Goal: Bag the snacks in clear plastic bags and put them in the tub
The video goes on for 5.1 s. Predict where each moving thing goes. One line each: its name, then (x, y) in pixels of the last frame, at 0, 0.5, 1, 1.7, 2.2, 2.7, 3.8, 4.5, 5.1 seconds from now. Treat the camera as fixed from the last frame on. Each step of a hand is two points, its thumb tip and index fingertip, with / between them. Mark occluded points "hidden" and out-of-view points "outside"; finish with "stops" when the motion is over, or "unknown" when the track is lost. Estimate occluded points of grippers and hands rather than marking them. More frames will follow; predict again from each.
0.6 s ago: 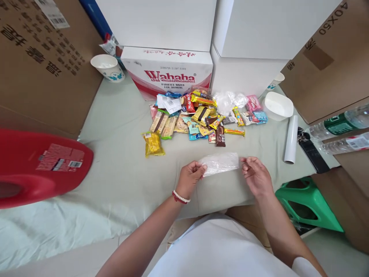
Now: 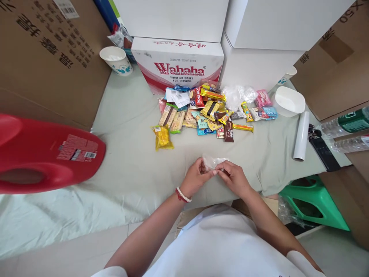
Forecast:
clear plastic bag: (213, 162) (208, 160) (214, 157) (219, 159) (218, 160) (215, 159) (201, 164) (197, 167) (198, 171)
left hand: (217, 170)/(210, 165) (188, 165)/(185, 169) (188, 165)/(188, 164) (201, 173)/(202, 176) (202, 167)/(200, 171) (202, 180)/(203, 182) (194, 163)/(195, 170) (188, 152)/(190, 159) (187, 156)/(188, 165)
right hand: (218, 170)/(216, 173) (243, 163)/(246, 164) (205, 164)/(200, 165) (203, 163)/(203, 160) (205, 165)/(204, 166) (228, 161)/(221, 163) (206, 158)/(209, 159) (211, 156)/(212, 160) (201, 155)/(202, 150)

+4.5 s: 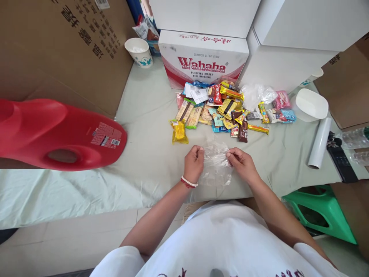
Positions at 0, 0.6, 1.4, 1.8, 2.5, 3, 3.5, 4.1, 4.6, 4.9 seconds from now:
clear plastic bag: (216, 164) (216, 167) (213, 153) (220, 157) (225, 168) (221, 169) stops
dark brown cocoa snack packet: (243, 131) (243, 131) (243, 131) (243, 131) (244, 127) (245, 132) (242, 143) (257, 110) (238, 114) (259, 108)
dark brown snack packet: (237, 114) (237, 114) (237, 114) (237, 114) (237, 114) (237, 114) (237, 114) (237, 114) (235, 117) (264, 93)
left hand: (204, 147)/(205, 155) (203, 152)/(202, 160) (197, 153)/(192, 148) (208, 169)/(207, 151) (207, 185)/(201, 161) (205, 184)/(202, 161) (204, 186)/(201, 163) (201, 192)/(198, 167) (201, 191)/(199, 168) (204, 182)/(202, 165)
right hand: (226, 154)/(226, 159) (215, 152)/(216, 147) (244, 142)/(247, 145) (248, 138)/(252, 141) (238, 133)/(245, 133) (248, 142)/(247, 136) (246, 130)/(248, 130) (256, 118)/(256, 118) (240, 123)/(235, 111) (252, 110)/(256, 102)

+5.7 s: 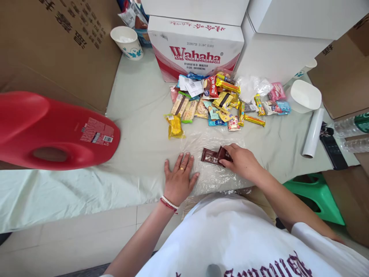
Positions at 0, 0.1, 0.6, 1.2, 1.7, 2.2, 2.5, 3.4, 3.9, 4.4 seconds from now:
clear plastic bag: (215, 162) (215, 162) (215, 162) (213, 163) (214, 153) (212, 149) (210, 151) (216, 162) (216, 163) (221, 159)
dark brown cocoa snack packet: (211, 156) (209, 156) (211, 162) (215, 163) (215, 163) (208, 163) (218, 161) (210, 162) (212, 164) (221, 161)
dark brown snack packet: (224, 155) (217, 153) (213, 159) (214, 160) (214, 160) (208, 160) (218, 158) (210, 160) (212, 160) (221, 158)
left hand: (196, 172)/(195, 157) (197, 172)/(195, 157) (197, 173)/(194, 157) (185, 197)/(190, 190) (188, 154)/(183, 161) (192, 168)/(198, 160) (206, 164)/(213, 158) (196, 169)/(204, 168) (193, 165)/(194, 166) (213, 159)/(214, 159)
right hand: (221, 160)/(221, 150) (214, 160)/(216, 150) (218, 163)/(212, 157) (241, 187)/(235, 182) (241, 148)/(239, 148) (213, 162)/(207, 158) (213, 141)/(208, 134) (218, 169)/(216, 172) (215, 171)/(207, 164) (230, 154)/(232, 147)

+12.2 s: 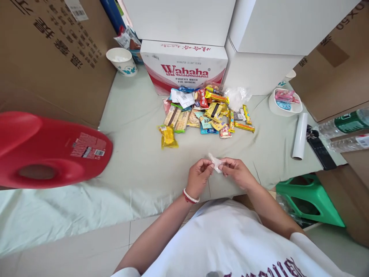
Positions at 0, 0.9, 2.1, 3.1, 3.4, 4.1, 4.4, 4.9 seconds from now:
clear plastic bag: (215, 162) (220, 167) (215, 160) (216, 151) (211, 152) (214, 153) (215, 154) (210, 154)
left hand: (216, 164)/(214, 166) (201, 168)/(195, 170) (198, 149)/(195, 156) (199, 155)/(194, 158) (194, 154)/(190, 157) (205, 157)/(203, 160) (203, 156)/(201, 159) (196, 156)/(194, 159)
right hand: (218, 167)/(217, 168) (236, 156)/(239, 160) (231, 153)/(232, 154) (216, 154)/(216, 152) (207, 152)/(209, 153) (211, 150)/(211, 148) (206, 157)/(205, 159) (217, 150)/(216, 152)

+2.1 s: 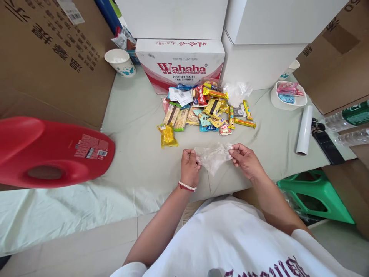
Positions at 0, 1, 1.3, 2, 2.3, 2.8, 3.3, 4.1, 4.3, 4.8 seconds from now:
clear plastic bag: (214, 158) (215, 148) (210, 150) (212, 151) (213, 152) (208, 152) (204, 158) (225, 147) (233, 143) (219, 145)
left hand: (196, 148)/(194, 154) (196, 153)/(192, 156) (192, 152)/(189, 155) (203, 155)/(202, 158) (201, 154)/(200, 157) (194, 154)/(192, 157) (170, 138)/(168, 144) (199, 150)/(200, 149) (225, 156)/(230, 152) (205, 169)/(215, 159)
right hand: (229, 150)/(231, 151) (215, 151)/(215, 149) (205, 149)/(207, 150) (209, 148)/(210, 146) (204, 155)/(204, 157) (214, 148)/(214, 149) (231, 134)/(235, 139) (245, 128)/(246, 131) (249, 125)/(249, 128) (285, 99)/(287, 97)

